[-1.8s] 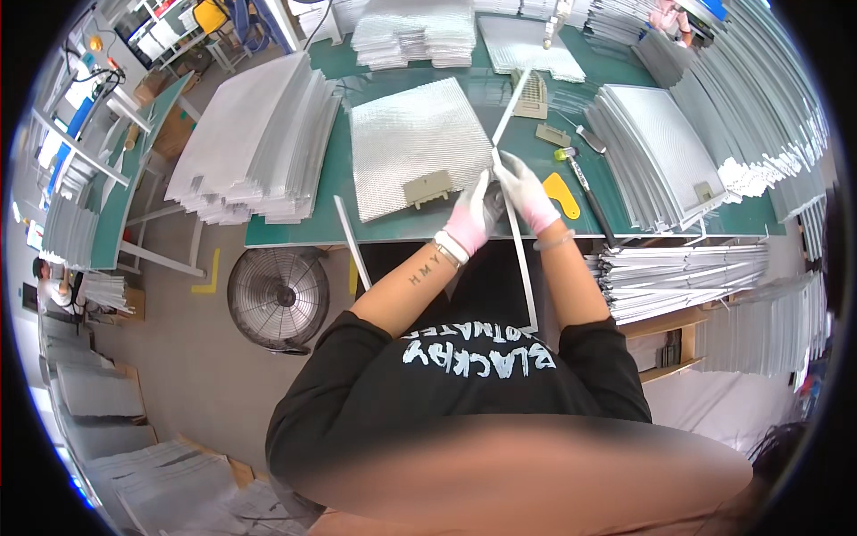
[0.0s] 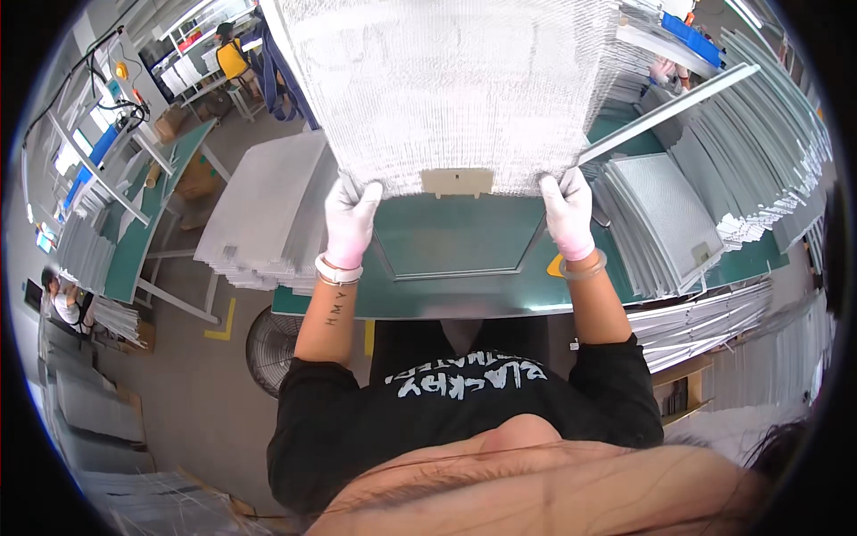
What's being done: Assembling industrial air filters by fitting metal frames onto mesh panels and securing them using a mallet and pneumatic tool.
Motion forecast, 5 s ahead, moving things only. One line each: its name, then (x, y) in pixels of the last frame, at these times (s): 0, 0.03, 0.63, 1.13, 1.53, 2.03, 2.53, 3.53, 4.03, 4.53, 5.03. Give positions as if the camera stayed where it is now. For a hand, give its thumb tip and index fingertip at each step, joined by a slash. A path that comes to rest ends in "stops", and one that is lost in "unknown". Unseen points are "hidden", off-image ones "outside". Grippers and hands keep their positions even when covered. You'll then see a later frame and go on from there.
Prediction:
silver mesh filter panel with latch: (453, 87) (449, 87) (457, 166) (452, 181) (456, 193) (456, 205) (461, 201) (460, 200) (456, 210) stops
left hand: (375, 187)/(369, 169) (378, 194)/(373, 177) (366, 185)/(361, 163) (364, 203)/(361, 181) (379, 213)/(374, 192) (382, 222)/(377, 208) (370, 175)/(368, 166) (368, 177)/(362, 172) (371, 199)/(367, 182) (372, 194)/(367, 182) (376, 196)/(373, 185)
right hand: (538, 180)/(542, 180) (533, 185)/(535, 180) (555, 165)/(557, 143) (554, 163)/(562, 142) (546, 195)/(544, 178) (542, 202)/(540, 186) (560, 163)/(555, 148) (553, 155)/(553, 152) (552, 168)/(560, 181) (548, 159)/(595, 117) (567, 164)/(545, 124)

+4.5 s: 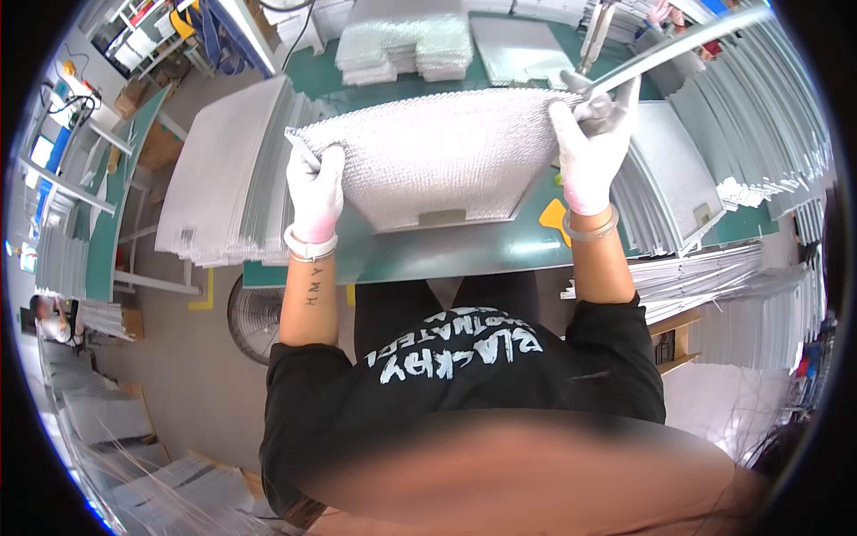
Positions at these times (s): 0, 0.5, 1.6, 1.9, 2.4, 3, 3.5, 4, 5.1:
silver mesh filter panel with latch: (439, 158) (437, 162) (413, 166) (414, 167) (415, 167) (421, 163) (418, 171) (419, 177) (413, 139)
folding aluminium frame strip: (442, 225) (440, 229) (415, 240) (415, 238) (418, 236) (424, 237) (421, 238) (420, 239) (332, 141)
mallet with yellow-green tip: hidden (584, 219) (584, 219) (584, 219) (584, 219) (584, 219) (584, 219) (584, 219) (630, 196)
left hand: (335, 149)/(328, 135) (341, 149)/(336, 138) (354, 126)/(300, 113) (329, 122)/(294, 103) (324, 125)/(302, 104) (320, 121)/(304, 105) (327, 124)/(310, 106) (332, 130)/(311, 115) (539, 157)/(556, 124)
right hand: (553, 105)/(611, 61) (578, 113)/(553, 63) (473, 120)/(414, 97) (468, 111)/(408, 90) (469, 119)/(407, 96) (468, 114)/(410, 95) (361, 124)/(368, 106) (373, 136)/(369, 111) (643, 254)/(647, 210)

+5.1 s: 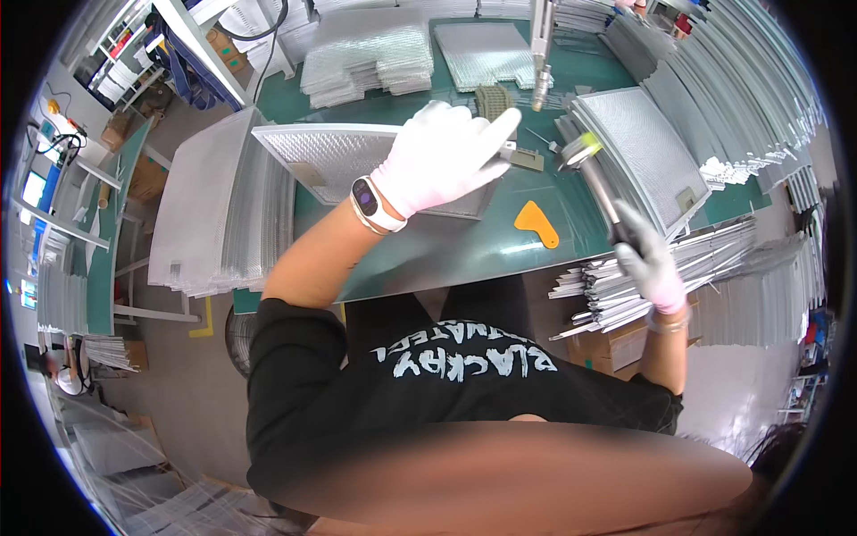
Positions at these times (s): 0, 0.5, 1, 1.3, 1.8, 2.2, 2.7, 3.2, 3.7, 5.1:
silver mesh filter panel with latch: (368, 161) (370, 152) (367, 151) (378, 159) (372, 162) (378, 154) (372, 154) (325, 202) (492, 200) (650, 152)
folding aluminium frame strip: (292, 172) (297, 161) (293, 161) (293, 161) (288, 171) (287, 162) (288, 165) (373, 122) (611, 211) (697, 211)
mallet with yellow-green tip: (601, 190) (568, 173) (623, 140) (583, 162) (557, 213) stops
pneumatic rivet tool: (542, 40) (542, 40) (542, 40) (542, 40) (542, 40) (483, 3) outside stops
left hand: (497, 163)/(510, 127) (495, 147)/(480, 132) (495, 151)/(476, 135) (510, 156)/(487, 149) (509, 154)/(487, 151) (520, 139)/(499, 144) (529, 145)/(508, 146) (193, 203)/(236, 191) (274, 144)/(294, 112) (159, 254)/(144, 244)
right hand: (622, 248)/(622, 202) (600, 223)/(603, 172) (633, 216)/(642, 160) (613, 224)/(601, 171) (560, 123)/(571, 80) outside (643, 102)/(686, 63) (570, 186)/(570, 153) (612, 204)/(621, 179) (669, 225)/(676, 212)

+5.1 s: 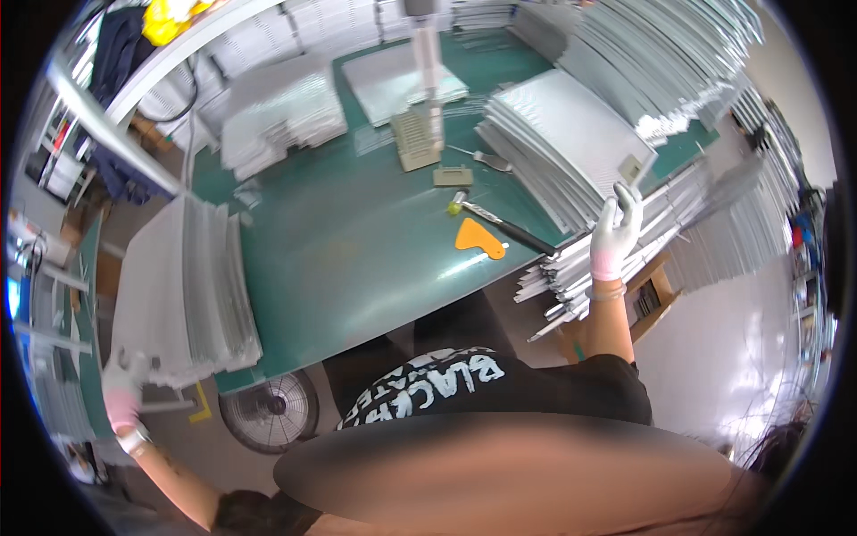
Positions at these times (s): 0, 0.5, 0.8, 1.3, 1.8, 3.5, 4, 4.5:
fine notched mesh sheet: (150, 288) (199, 262) (345, 263) (348, 264) hidden (344, 261) (347, 260) (340, 273)
coarse notched mesh sheet: hidden hidden hidden (285, 100) (266, 98) (257, 124) (346, 251) (338, 264)
fine notched mesh sheet: hidden hidden hidden hidden hidden (154, 307) (154, 307) (162, 288)
left hand: (135, 355)/(121, 348) (220, 394)/(161, 356) (380, 321)/(351, 313) (259, 128)/(223, 130) (214, 117)/(207, 103) (220, 204)/(207, 186) (329, 316)/(291, 296) (132, 372)/(107, 358)
right hand: (614, 201)/(618, 186) (481, 227)/(472, 212) (385, 264)/(376, 233) (382, 260)/(363, 234) unknown

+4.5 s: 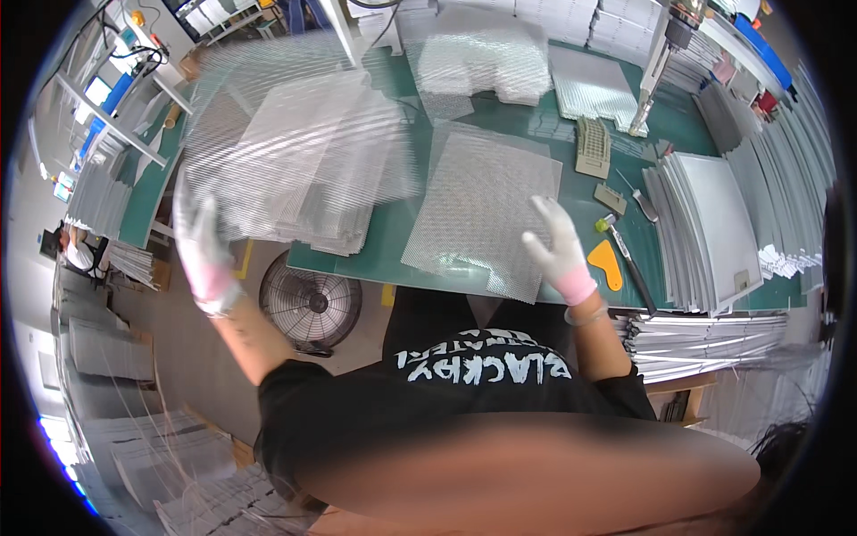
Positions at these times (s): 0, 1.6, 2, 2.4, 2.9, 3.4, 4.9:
coarse notched mesh sheet: (485, 212) (469, 176) (463, 197) (477, 199) hidden hidden hidden
fine notched mesh sheet: (295, 141) (461, 236) (462, 234) (474, 232) (482, 252) (476, 253) hidden
coarse notched mesh sheet: (479, 56) (484, 51) (487, 50) (494, 68) (492, 162) (480, 244) (480, 231)
left hand: (215, 198)/(193, 173) (430, 71)/(429, 69) (428, 43)/(425, 40) (428, 146)/(401, 123) (438, 257)/(416, 212) (442, 300)/(427, 264) (436, 285)/(425, 251)
right hand: (531, 241)/(537, 202) (519, 252)/(527, 221) (518, 261)/(523, 232) (526, 258)/(533, 227) (564, 250)/(586, 213) (551, 289)/(559, 259) (563, 256)/(568, 233)

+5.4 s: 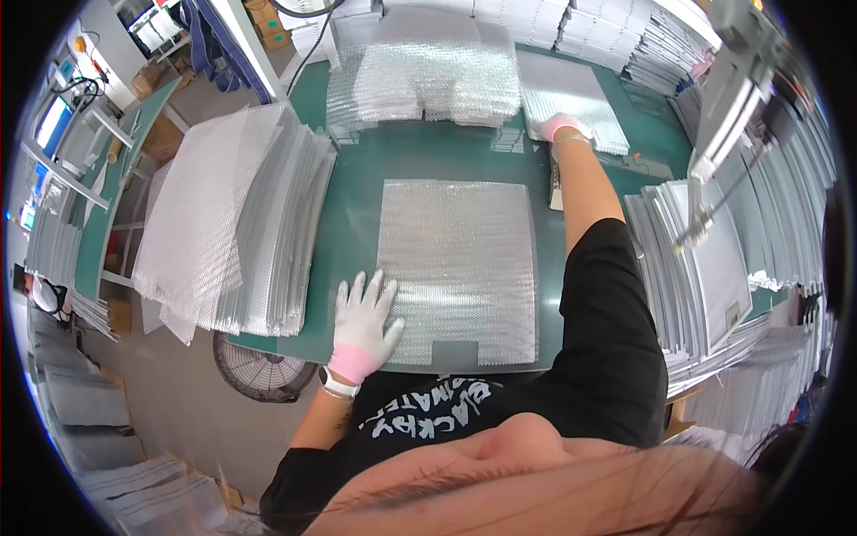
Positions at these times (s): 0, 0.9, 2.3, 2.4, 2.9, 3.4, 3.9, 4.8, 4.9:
shiny notched mesh sheet: (569, 96) (530, 35) (456, 270) (456, 271) (457, 277) (446, 304) stops
beige plastic latch: (589, 236) (589, 236) (589, 236) (589, 236) (584, 223) (530, 312) (461, 379) (452, 378) (453, 378)
left hand: (399, 323)/(391, 283) (412, 314)/(395, 274) (407, 314)/(385, 274) (407, 315)/(386, 274) (408, 317)/(412, 283) (426, 398)/(438, 399) (429, 374)/(442, 374) (431, 416)/(439, 401) (431, 433)/(435, 419)
right hand: (530, 114)/(556, 118) (630, 100)/(669, 85) (516, 318)/(536, 281) (516, 318)/(535, 283) (585, 234)/(586, 210) (531, 331)/(536, 314) (463, 375)/(459, 379) (466, 383)/(464, 375) (457, 388)/(446, 385)

